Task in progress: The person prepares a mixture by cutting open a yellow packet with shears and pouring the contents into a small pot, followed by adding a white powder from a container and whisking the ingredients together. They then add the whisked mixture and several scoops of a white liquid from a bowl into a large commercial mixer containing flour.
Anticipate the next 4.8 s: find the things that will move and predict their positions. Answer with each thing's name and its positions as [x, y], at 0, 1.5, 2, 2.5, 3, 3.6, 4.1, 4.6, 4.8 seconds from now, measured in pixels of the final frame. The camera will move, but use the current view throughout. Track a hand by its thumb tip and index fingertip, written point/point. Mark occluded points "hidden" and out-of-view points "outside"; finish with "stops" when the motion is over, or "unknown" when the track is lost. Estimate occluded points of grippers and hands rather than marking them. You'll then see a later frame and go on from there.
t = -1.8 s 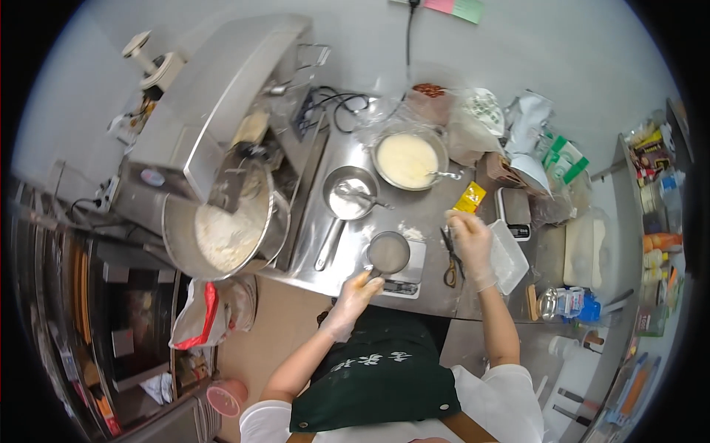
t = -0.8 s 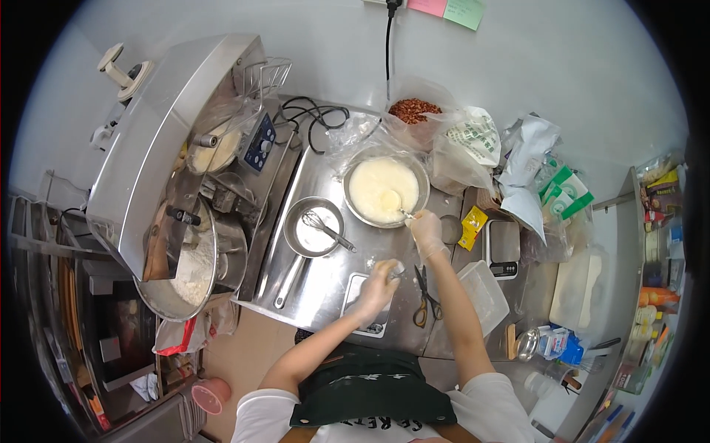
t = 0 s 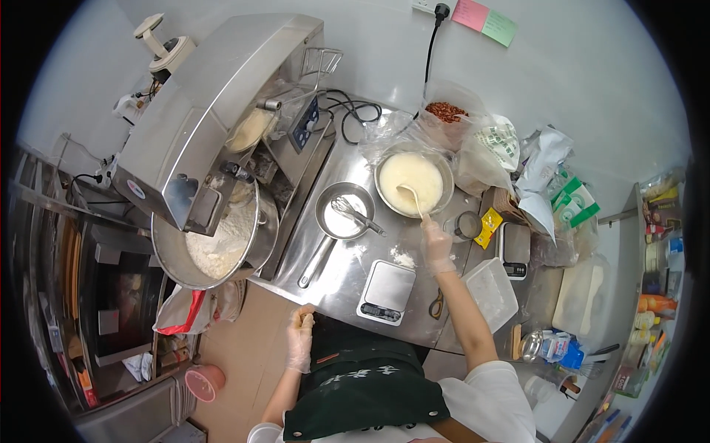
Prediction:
metal ladle: [415, 198] [424, 212] [437, 212] [441, 224] [271, 249] [240, 238] stops
left hand: [310, 316]/[312, 308] [303, 320]/[304, 312] [292, 321]/[294, 314] [286, 324]/[289, 317] [267, 334]/[268, 327] [251, 352]/[252, 348] [255, 348]/[255, 343] stops
right hand: [425, 226]/[425, 216] [437, 222]/[431, 224] [455, 217]/[451, 223] [462, 231]/[456, 235] [325, 253]/[320, 255] [286, 266]/[263, 261] stops

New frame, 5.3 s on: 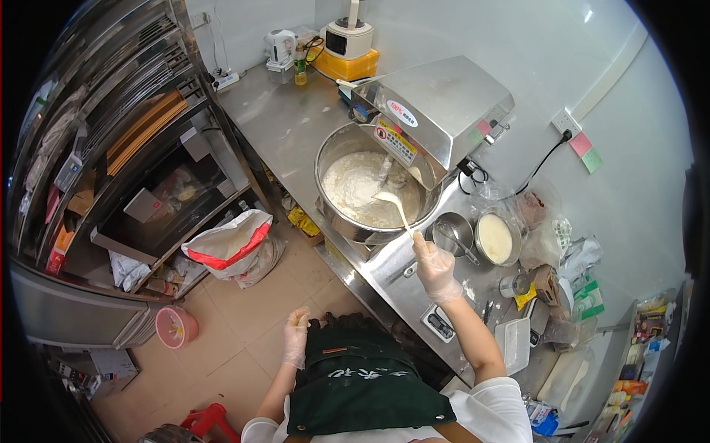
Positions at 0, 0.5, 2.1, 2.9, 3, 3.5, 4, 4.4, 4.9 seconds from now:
metal ladle: [399, 207] [403, 208] [500, 259] stops
wire safety guard of the mixer: [503, 125] [503, 125] [497, 94] [374, 183] [405, 177] [433, 185] [443, 186] stops
left hand: [307, 315]/[307, 311] [306, 315]/[307, 311] [272, 266]/[270, 261] [324, 224]/[335, 210] [327, 227]/[336, 210] [416, 134]/[430, 105] [459, 107]/[459, 80] [457, 109]/[459, 80] unknown
right hand: [419, 251]/[417, 232] [435, 224]/[425, 223] [525, 99]/[521, 104] [468, 179]/[468, 177] [468, 168]/[449, 178] [443, 172]/[435, 179] [442, 180]/[450, 174] stops

